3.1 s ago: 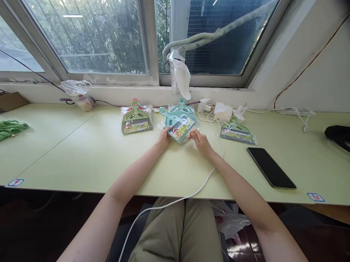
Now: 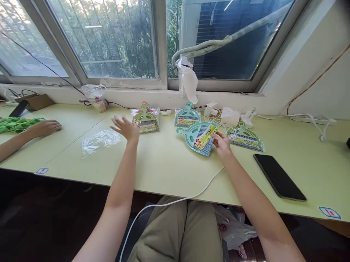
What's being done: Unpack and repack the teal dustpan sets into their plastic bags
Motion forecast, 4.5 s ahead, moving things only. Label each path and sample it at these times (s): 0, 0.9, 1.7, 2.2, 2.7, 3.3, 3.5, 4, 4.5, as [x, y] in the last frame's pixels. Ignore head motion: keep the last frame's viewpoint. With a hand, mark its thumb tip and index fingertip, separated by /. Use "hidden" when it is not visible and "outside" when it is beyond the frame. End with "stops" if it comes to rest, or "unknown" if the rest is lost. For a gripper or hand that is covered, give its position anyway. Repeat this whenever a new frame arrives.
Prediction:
teal dustpan: [198, 138] [199, 135] [174, 123] [194, 135] [177, 135] [178, 142] stops
teal hand brush with gray bristles: [198, 138] [199, 134] [175, 121] [196, 133] [217, 135] [215, 151] stops
colorful paper label: [205, 137] [206, 133] [200, 145] stops
left hand: [135, 123]/[126, 118] [174, 131]/[173, 127] [168, 128]/[165, 121] [188, 145]/[192, 135] [166, 125]/[167, 127] [165, 130]/[169, 129] [162, 128]/[167, 127] [162, 129]/[167, 128] [169, 131]/[167, 127]
right hand: [211, 135]/[216, 132] [212, 131]/[217, 130] [206, 134]/[205, 126] [194, 138]/[196, 138] [218, 127]/[220, 131] [218, 139]/[220, 141] [223, 134]/[223, 137] [225, 135]/[225, 137] [219, 140]/[221, 141]

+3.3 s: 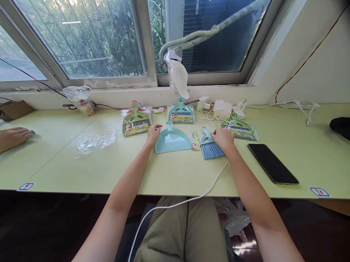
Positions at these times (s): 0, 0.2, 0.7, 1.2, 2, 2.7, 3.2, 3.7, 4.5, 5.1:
teal dustpan: [172, 140] [172, 140] [172, 140] [172, 140] [173, 130] [190, 143] [189, 143] [183, 126] [171, 125] [173, 126]
teal hand brush with gray bristles: [210, 145] [211, 145] [211, 145] [211, 145] [200, 138] [190, 141] [189, 141] [183, 125] [171, 124] [173, 126]
colorful paper label: [195, 140] [195, 140] [195, 140] [195, 140] [195, 140] [195, 140] [195, 140] [195, 140] [196, 139] [202, 145]
left hand: [159, 128]/[163, 127] [155, 127]/[160, 125] [155, 128]/[160, 126] [163, 130]/[160, 125] [165, 121]/[168, 122] [188, 134]/[189, 130] [188, 135]/[189, 131] [175, 126]/[175, 125] [165, 125]/[163, 124] [167, 126]/[165, 126]
right hand: [212, 133]/[214, 135] [216, 128]/[217, 130] [219, 128]/[218, 130] [214, 134]/[215, 134] [203, 127]/[203, 125] [191, 131]/[191, 127] [191, 130]/[192, 128] unknown

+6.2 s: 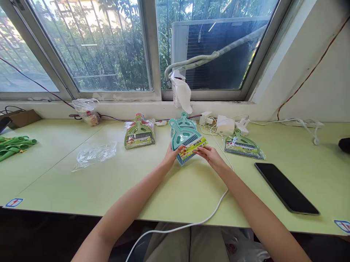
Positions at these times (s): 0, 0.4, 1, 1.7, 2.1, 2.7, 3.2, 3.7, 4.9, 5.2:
teal dustpan: [186, 142] [187, 143] [187, 142] [187, 141] [187, 141] [187, 141] [190, 140] [188, 141] [205, 139] [193, 145]
teal hand brush with gray bristles: [185, 140] [186, 141] [187, 139] [186, 139] [187, 139] [187, 139] [190, 138] [187, 140] [204, 137] [192, 144]
colorful paper label: [192, 148] [192, 150] [193, 149] [193, 147] [192, 147] [193, 147] [197, 145] [195, 147] [209, 143] [198, 147]
clear plastic bag: [96, 155] [96, 155] [96, 155] [96, 155] [96, 155] [96, 155] [96, 155] [96, 155] [166, 139] [160, 135]
left hand: [184, 145]/[180, 139] [186, 149]/[181, 141] [186, 149]/[181, 140] [186, 148]/[181, 139] [187, 150]/[183, 142] [188, 150]/[184, 142] [169, 138]/[166, 131] [117, 147]/[101, 146] [155, 145]/[165, 144] [146, 136]/[152, 132]
right hand: [196, 147]/[197, 148] [194, 149]/[196, 151] [196, 148]/[199, 149] [192, 149]/[193, 149] [194, 150]/[194, 149] [194, 149]/[195, 148] [196, 147]/[197, 146] [195, 148]/[195, 147] [208, 145]/[210, 145] [199, 148]/[200, 148]

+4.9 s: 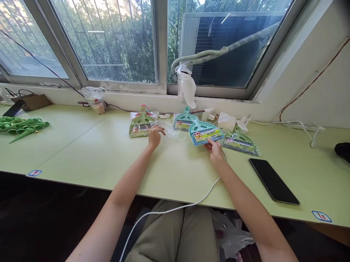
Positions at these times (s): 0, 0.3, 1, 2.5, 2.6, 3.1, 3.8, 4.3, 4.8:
teal dustpan: [205, 132] [193, 138] [189, 142] [182, 141] [183, 142] [188, 135] [191, 132] stops
teal hand brush with gray bristles: [204, 131] [192, 136] [188, 140] [182, 140] [182, 140] [188, 133] [190, 131] stops
colorful paper label: [208, 135] [198, 138] [195, 141] [187, 143] [188, 143] [193, 138] stops
clear plastic bag: [168, 130] [163, 126] [164, 128] [173, 137] [174, 137] [185, 131] [189, 128] stops
left hand: [158, 135]/[167, 135] [150, 126]/[155, 123] [159, 127]/[156, 118] [166, 129]/[166, 125] [169, 131]/[168, 127] [173, 129]/[169, 119] [187, 142]/[184, 133] stops
right hand: [207, 138]/[210, 138] [198, 141]/[199, 140] [197, 145]/[198, 144] [189, 145]/[190, 144] [189, 145]/[190, 144] [193, 141]/[195, 141] [202, 138]/[202, 138] [208, 135]/[211, 133] [209, 135]/[215, 135]

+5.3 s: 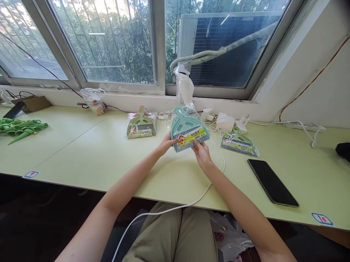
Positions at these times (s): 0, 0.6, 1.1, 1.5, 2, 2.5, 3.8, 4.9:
teal dustpan: [188, 130] [197, 130] [192, 130] [191, 130] [194, 128] [192, 130] [192, 130] [182, 129]
teal hand brush with gray bristles: [187, 129] [196, 128] [191, 129] [191, 129] [193, 126] [191, 129] [191, 128] [182, 126]
colorful paper label: [191, 137] [199, 135] [195, 136] [194, 136] [197, 133] [194, 136] [194, 136] [184, 134]
clear plastic bag: [188, 128] [197, 130] [192, 130] [191, 131] [193, 130] [191, 134] [192, 134] [183, 131]
left hand: [182, 140]/[180, 133] [189, 140]/[194, 140] [187, 139]/[184, 134] [187, 139]/[183, 134] [189, 141]/[190, 139] [185, 139]/[182, 133] [186, 141]/[182, 135] [174, 135]/[173, 131]
right hand: [194, 139]/[195, 138] [202, 136]/[204, 136] [197, 139]/[199, 137] [197, 140]/[199, 137] [199, 138]/[202, 133] [197, 140]/[199, 136] [197, 140]/[199, 138] [201, 139]/[198, 138]

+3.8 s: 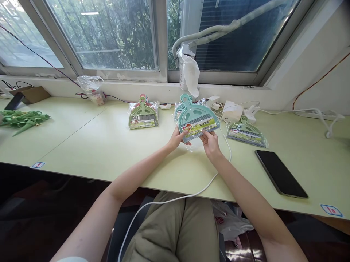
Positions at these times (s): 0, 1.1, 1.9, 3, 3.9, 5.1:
teal dustpan: [196, 119] [186, 118] [184, 127] [187, 127] [190, 121] [193, 122]
teal hand brush with gray bristles: [196, 118] [186, 116] [184, 125] [187, 125] [190, 120] [193, 121]
colorful paper label: [199, 126] [188, 124] [183, 131] [187, 132] [189, 129] [191, 131]
clear plastic bag: [196, 124] [187, 121] [184, 128] [187, 127] [190, 122] [192, 123]
left hand: [190, 132]/[186, 125] [177, 126]/[176, 121] [176, 131]/[174, 130] [178, 138]/[180, 130] [179, 125]/[178, 125] [188, 133]/[177, 124]
right hand: [202, 130]/[205, 128] [206, 129]/[203, 128] [198, 136]/[197, 134] [200, 132]/[201, 128] [200, 132]/[200, 126] [196, 132]/[206, 124]

